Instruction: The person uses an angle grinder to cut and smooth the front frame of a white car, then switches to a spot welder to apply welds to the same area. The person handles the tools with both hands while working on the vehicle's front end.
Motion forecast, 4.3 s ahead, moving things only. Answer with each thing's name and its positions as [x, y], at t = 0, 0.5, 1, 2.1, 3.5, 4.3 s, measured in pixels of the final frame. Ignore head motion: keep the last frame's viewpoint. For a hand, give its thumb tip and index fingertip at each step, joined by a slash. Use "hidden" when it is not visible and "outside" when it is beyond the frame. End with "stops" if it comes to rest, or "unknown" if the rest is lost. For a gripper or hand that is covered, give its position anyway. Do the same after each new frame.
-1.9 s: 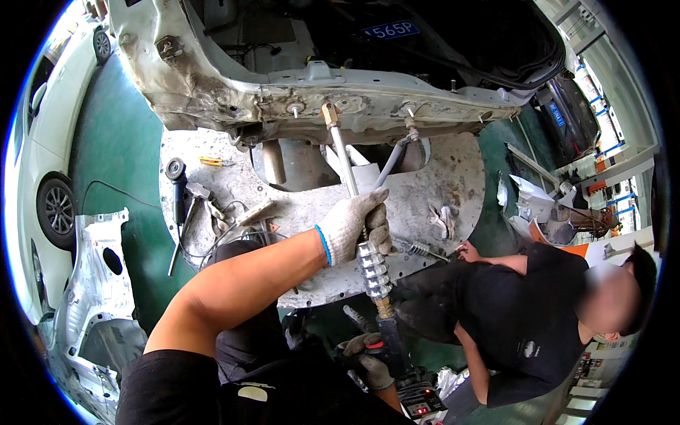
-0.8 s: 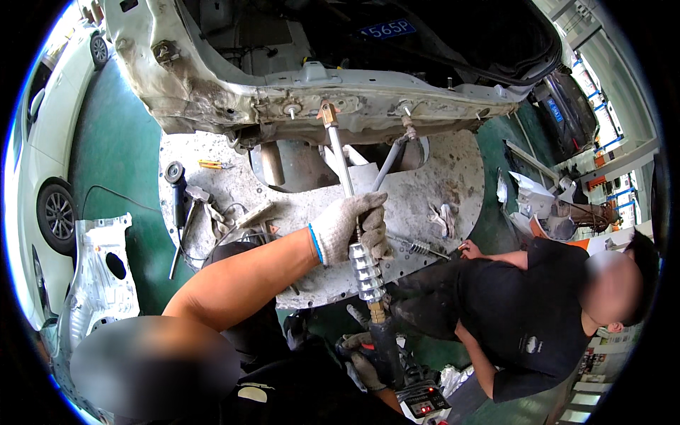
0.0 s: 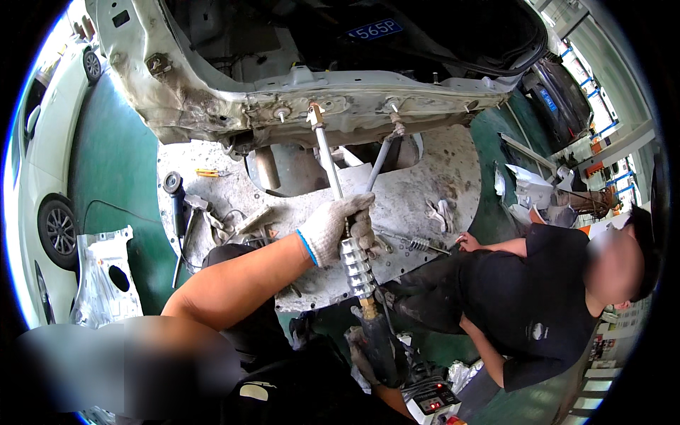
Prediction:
left hand: [368, 192]/[359, 213] [373, 202]/[368, 214] [369, 192]/[369, 216] [385, 187]/[385, 213] [377, 159]/[376, 177] [387, 198]/[382, 211]
right hand: [352, 353]/[355, 339] [348, 349]/[352, 336] [350, 347]/[355, 333] [344, 335]/[347, 328] [361, 332]/[360, 321] [353, 331]/[354, 320]

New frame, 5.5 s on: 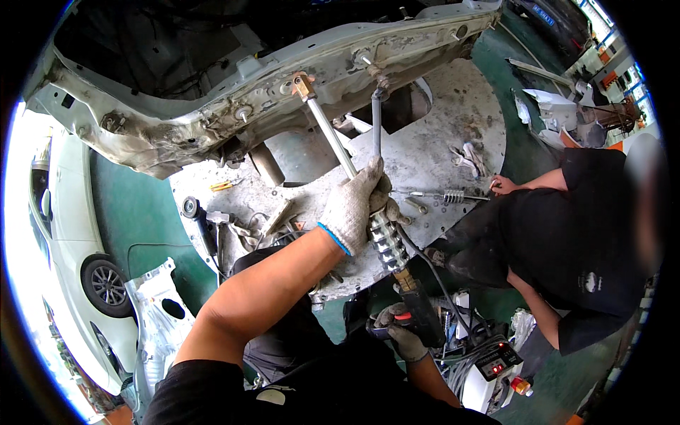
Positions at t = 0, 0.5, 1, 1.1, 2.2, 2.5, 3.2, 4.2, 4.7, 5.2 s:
spot welder gun with slide hammer: [382, 232] [382, 231] [378, 233] [377, 232] [385, 231] [386, 230] [380, 236] [391, 229] [398, 226] [400, 245]
right hand: [385, 328]/[390, 313] [383, 330]/[389, 312] [378, 329]/[384, 315] [374, 329]/[381, 316] [389, 318]/[389, 313] [390, 311]/[391, 304] [399, 325]/[411, 310] [390, 331]/[392, 316] [400, 325]/[403, 308] [409, 334]/[413, 317]

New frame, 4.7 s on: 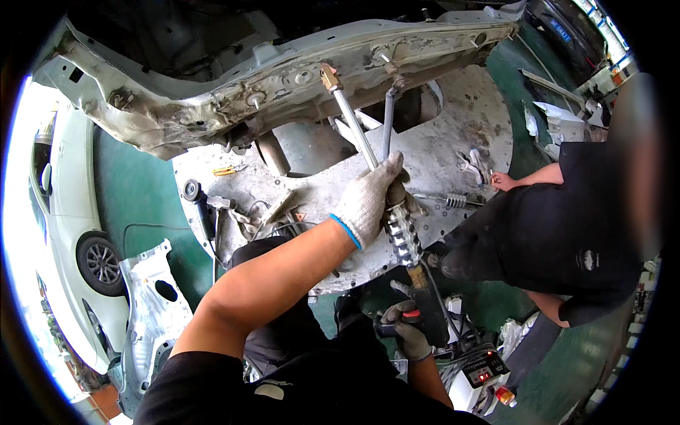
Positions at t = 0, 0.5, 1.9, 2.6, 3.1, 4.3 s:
spot welder gun with slide hammer: [401, 225] [402, 245] [431, 210] [438, 210] [437, 209] [426, 219]
left hand: [389, 151]/[399, 174] [376, 158]/[391, 183] [433, 148]/[433, 159] [428, 113]/[432, 128] [424, 118]/[429, 137] [419, 141]/[424, 157]
right hand: [394, 324]/[399, 307] [402, 334]/[407, 317] [412, 324]/[418, 307] [425, 328]/[431, 309] [427, 327]/[431, 306] [415, 319]/[422, 306]

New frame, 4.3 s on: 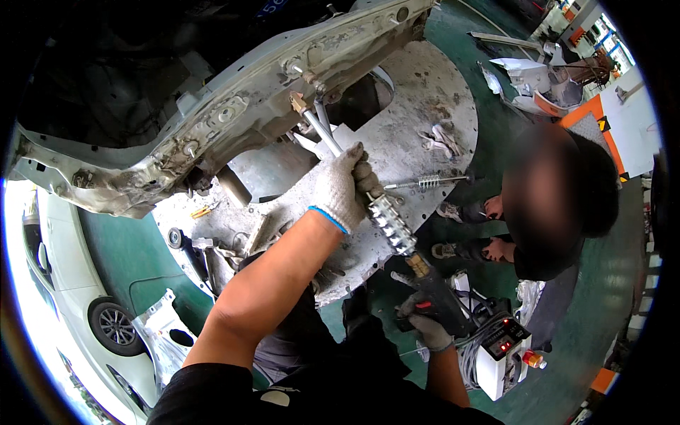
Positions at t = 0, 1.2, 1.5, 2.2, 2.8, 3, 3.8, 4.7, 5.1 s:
left hand: [357, 142]/[365, 157] [355, 123]/[356, 136] [376, 150]/[375, 165] [361, 145]/[372, 171] [360, 143]/[373, 171] [359, 141]/[372, 167] [360, 131]/[367, 149] [372, 151]/[379, 169] [316, 129]/[348, 140]
right hand: [407, 315]/[411, 301] [389, 316]/[392, 303] [389, 317]/[393, 304] [402, 312]/[406, 298] [394, 310]/[394, 303] [389, 317]/[394, 298] [404, 313]/[407, 299] [406, 315]/[406, 296] [408, 306]/[410, 289]

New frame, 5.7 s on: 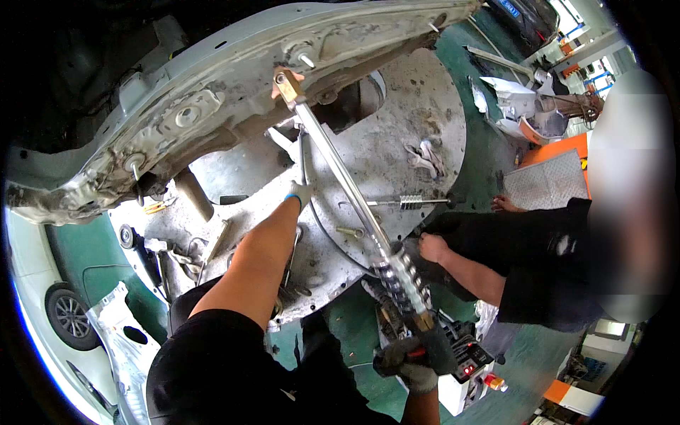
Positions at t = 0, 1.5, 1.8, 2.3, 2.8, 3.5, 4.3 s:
spot welder gun with slide hammer: [382, 244] [397, 222] [398, 224] [395, 230] [389, 237] [387, 235] [394, 249]
welder ground clamp with cable: [301, 183] [225, 168] [224, 136] [219, 138] stops
left hand: [311, 186]/[300, 182] [207, 151]/[229, 167] [215, 119]/[240, 135] [208, 120]/[234, 150] [196, 127]/[220, 125] [167, 134]/[182, 131] [393, 186]/[387, 188]
right hand: [400, 370]/[397, 352] [422, 344]/[414, 326] [424, 348]/[417, 332] [416, 352]/[409, 338] [413, 356]/[407, 340] [410, 350]/[406, 334] [407, 352]/[403, 334]

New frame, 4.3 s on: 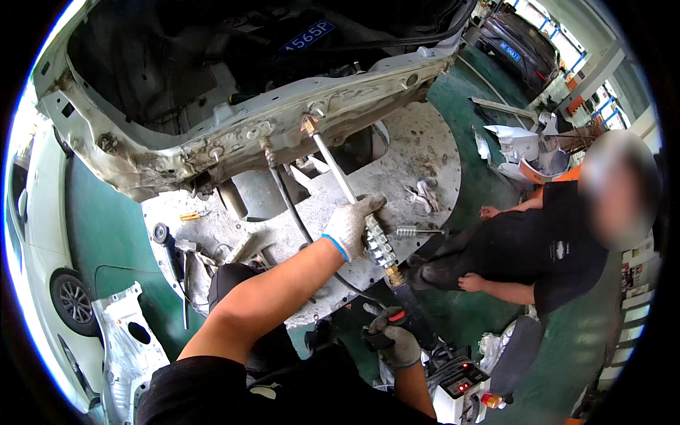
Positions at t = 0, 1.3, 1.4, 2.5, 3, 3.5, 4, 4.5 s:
left hand: [372, 188]/[370, 193] [380, 197]/[380, 203] [380, 198]/[380, 204] [371, 181]/[374, 190] [376, 198]/[374, 199] [358, 175]/[360, 185] [358, 181]/[356, 187] [366, 194]/[364, 197]
right hand: [388, 330]/[385, 316] [374, 331]/[378, 316] [375, 332]/[379, 316] [386, 335]/[389, 321] [385, 332]/[385, 320] [377, 328]/[380, 317] [372, 333]/[374, 317] [373, 333]/[376, 322]

